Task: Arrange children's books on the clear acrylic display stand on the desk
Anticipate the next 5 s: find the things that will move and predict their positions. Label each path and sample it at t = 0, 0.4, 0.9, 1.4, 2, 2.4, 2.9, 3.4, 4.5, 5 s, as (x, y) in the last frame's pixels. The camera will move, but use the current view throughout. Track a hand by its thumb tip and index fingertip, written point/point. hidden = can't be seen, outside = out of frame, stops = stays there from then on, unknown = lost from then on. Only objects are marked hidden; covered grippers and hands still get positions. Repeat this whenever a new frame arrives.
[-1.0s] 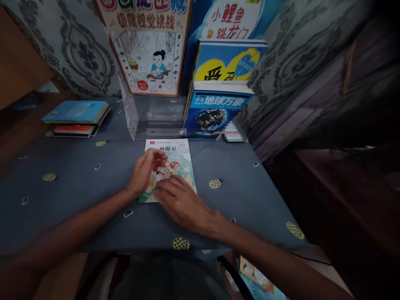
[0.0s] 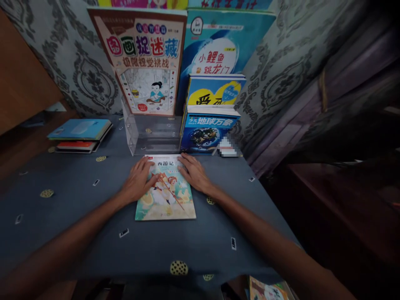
white Journey to the West (西游记) book: (165, 185) (165, 185) (154, 195) (150, 194) (154, 194) (156, 195) (156, 195) (150, 197) (161, 185) (166, 185)
left hand: (158, 175)/(156, 167) (157, 174)/(153, 164) (153, 178)/(154, 165) (186, 202)/(180, 190) (183, 195)/(181, 186) (183, 194)/(181, 186) (183, 195)/(181, 186) (153, 178)/(154, 171) (153, 175)/(147, 177) (177, 220)/(178, 198)
right hand: (179, 168)/(177, 159) (180, 167)/(178, 158) (188, 161)/(182, 161) (186, 167)/(180, 174) (192, 166)/(183, 171) (193, 167)/(185, 175) (188, 174)/(186, 184) (178, 186)/(181, 187) (179, 164)/(172, 160) (182, 179)/(174, 176)

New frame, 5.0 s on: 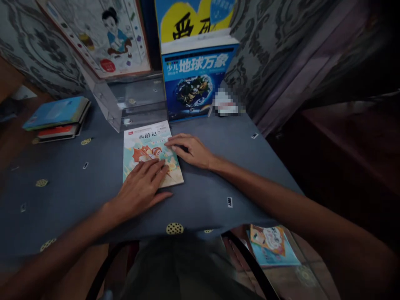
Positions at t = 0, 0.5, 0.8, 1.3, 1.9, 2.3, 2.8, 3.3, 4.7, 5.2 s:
white Journey to the West (西游记) book: (151, 156) (151, 156) (151, 156) (151, 156) (151, 156) (151, 156) (151, 156) (151, 156) (146, 144) (151, 153)
left hand: (170, 189)/(169, 168) (170, 183)/(172, 169) (168, 181)/(171, 169) (170, 184)/(171, 169) (163, 188)/(162, 176) (167, 170)/(165, 161) (171, 183)/(166, 158) (133, 152)/(129, 141) (102, 112)/(128, 115) (112, 135)/(129, 139)
right hand: (171, 148)/(162, 146) (172, 152)/(162, 153) (171, 152)/(163, 155) (169, 181)/(155, 152) (159, 191)/(149, 161) (163, 164)/(159, 136) (163, 174)/(160, 141) (158, 183)/(159, 153) (187, 115)/(167, 111) (182, 140)/(170, 125)

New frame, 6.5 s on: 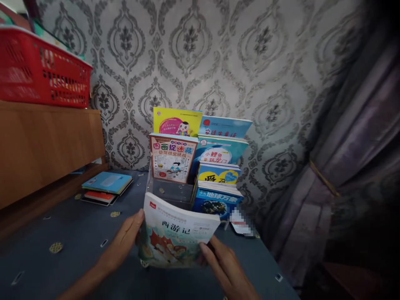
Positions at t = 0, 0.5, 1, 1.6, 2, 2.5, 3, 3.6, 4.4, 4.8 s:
white Journey to the West (西游记) book: (176, 233) (166, 192) (172, 147) (172, 149) (172, 151) (175, 149) (175, 147) (175, 145) (171, 151) (171, 157)
left hand: (142, 213)/(146, 228) (134, 171)/(136, 192) (138, 135)/(146, 151) (143, 138)/(150, 151) (146, 140)/(151, 153) (161, 147)/(158, 146) (162, 150)/(158, 143) (160, 149)/(155, 144) unknown
right hand: (200, 243)/(189, 235) (192, 201)/(187, 204) (192, 153)/(189, 150) (192, 155)/(189, 152) (190, 155)/(190, 157) (192, 153)/(192, 155) (190, 151)/(192, 153) (190, 149)/(193, 150) (186, 153)/(187, 154) (191, 147)/(191, 136)

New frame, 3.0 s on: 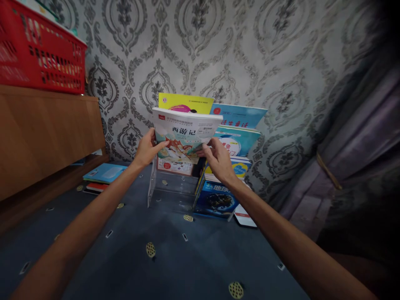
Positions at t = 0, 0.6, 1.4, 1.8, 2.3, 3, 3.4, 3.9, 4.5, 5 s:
white Journey to the West (西游记) book: (183, 138) (182, 136) (177, 143) (177, 149) stops
right hand: (201, 143)/(202, 145) (200, 140)/(202, 142) (194, 145)/(194, 145) (200, 138)/(200, 126) (204, 141)/(200, 131) (197, 152)/(193, 146) (196, 156)/(192, 149) (192, 158)/(188, 155) (177, 191)/(170, 191) (169, 232)/(163, 226)

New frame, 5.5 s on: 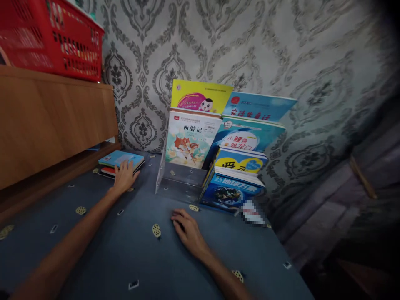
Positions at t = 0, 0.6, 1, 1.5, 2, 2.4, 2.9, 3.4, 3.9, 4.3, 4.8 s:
small blue book with a girl on the cover: (121, 159) (122, 163) (116, 172) (120, 207) (147, 237) (146, 236) (146, 236) (146, 236) (149, 224) (153, 230) (160, 230)
left hand: (138, 170)/(133, 161) (127, 175)/(128, 169) (117, 187)/(123, 182) (123, 224)/(132, 220) (162, 262)/(170, 247) (137, 219)/(142, 207) (133, 218)/(138, 208) (143, 267)/(146, 231) (144, 244)/(143, 247) (149, 221)/(138, 230) (147, 213)/(144, 218)
right hand: (175, 221)/(168, 220) (174, 222)/(167, 221) (174, 221)/(167, 221) (174, 220)/(168, 218) (176, 221)/(170, 219) (146, 249)/(145, 228) (169, 229)/(171, 213) (169, 228)/(170, 213) (178, 220)/(169, 220) (178, 221)/(177, 217) (177, 227)/(174, 227)

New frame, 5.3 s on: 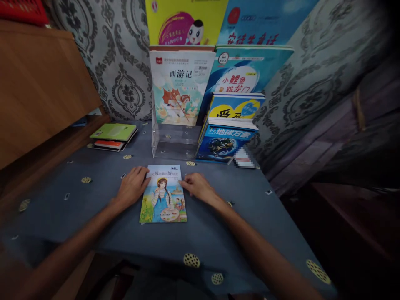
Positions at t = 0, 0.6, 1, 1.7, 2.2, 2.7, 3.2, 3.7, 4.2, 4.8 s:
small blue book with a girl on the cover: (164, 193) (163, 194) (163, 194) (163, 194) (163, 194) (162, 194) (153, 190) (156, 186) (158, 185) (165, 185)
left hand: (149, 178)/(149, 176) (149, 179)/(150, 169) (149, 180)/(152, 173) (148, 180)/(151, 172) (149, 180)/(153, 173) (151, 174)/(152, 168) (159, 163)/(159, 165) (180, 190)/(174, 185) (178, 186)/(175, 184) (156, 181)/(153, 180)
right hand: (176, 183)/(183, 190) (170, 178)/(166, 169) (171, 209)/(172, 187) (137, 245)/(131, 223) (170, 181)/(171, 169) (171, 180)/(172, 169) (179, 173)/(178, 169) (184, 171)/(182, 172) (185, 169)/(182, 173) (184, 167)/(185, 164)

